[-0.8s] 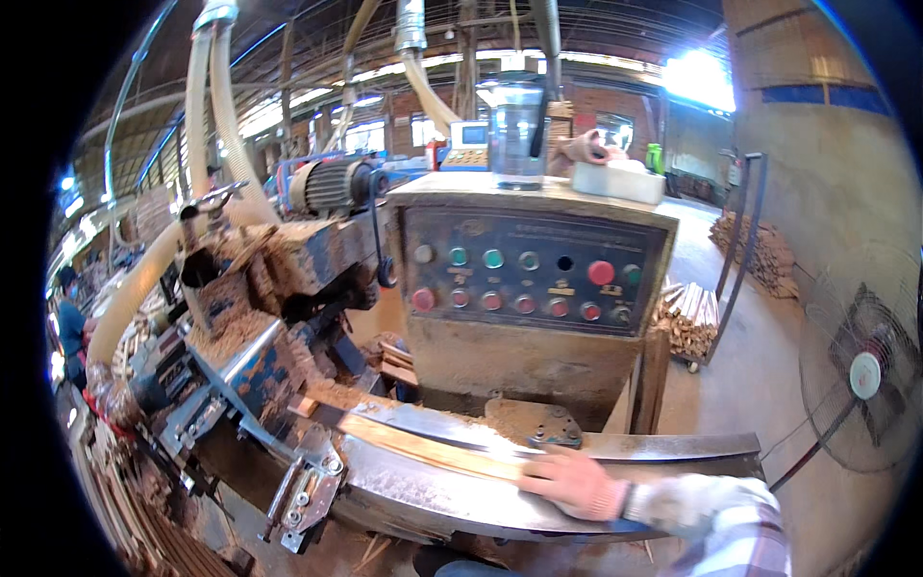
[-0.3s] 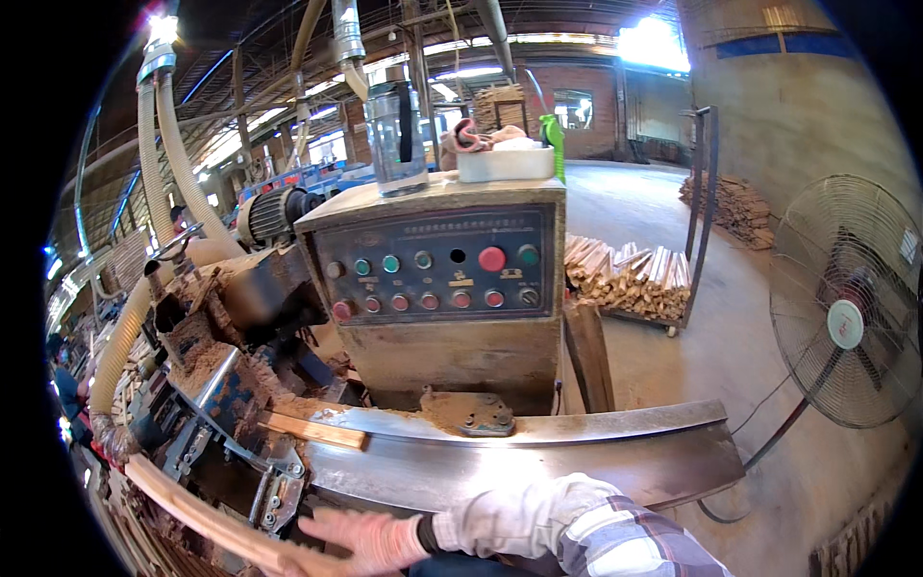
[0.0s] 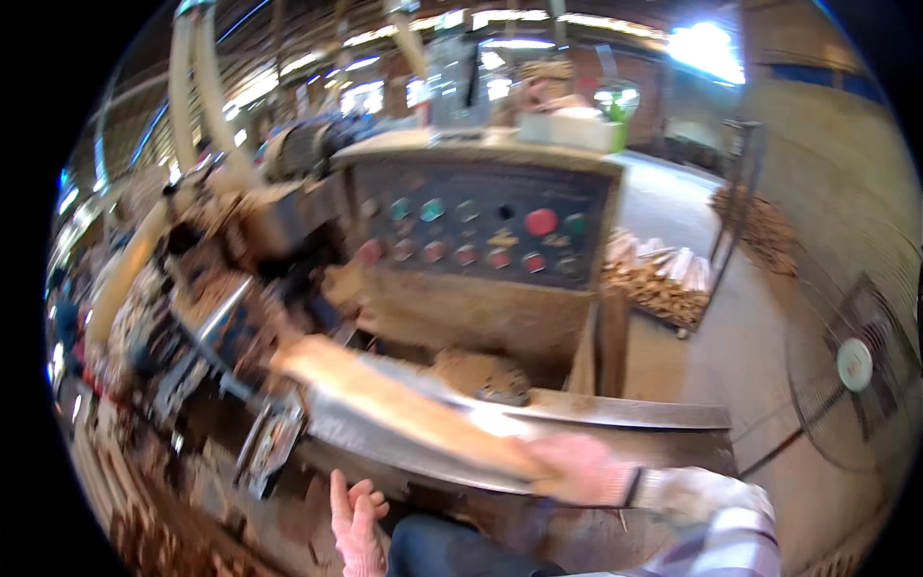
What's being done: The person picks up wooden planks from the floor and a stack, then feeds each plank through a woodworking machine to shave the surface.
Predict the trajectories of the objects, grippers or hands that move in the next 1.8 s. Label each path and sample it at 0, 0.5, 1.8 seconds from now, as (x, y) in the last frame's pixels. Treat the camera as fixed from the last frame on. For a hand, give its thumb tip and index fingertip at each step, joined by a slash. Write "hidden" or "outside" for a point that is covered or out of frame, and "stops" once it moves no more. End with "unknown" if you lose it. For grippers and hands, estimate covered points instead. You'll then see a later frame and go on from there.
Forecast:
light wooden plank: (411, 410) (355, 393) hidden
curved light wooden plank: hidden (349, 306) (326, 364)
left hand: (364, 497)/(337, 477) outside (294, 571)/(296, 570)
right hand: (540, 491)/(517, 439) (441, 406)/(436, 360) (387, 383)/(372, 374)

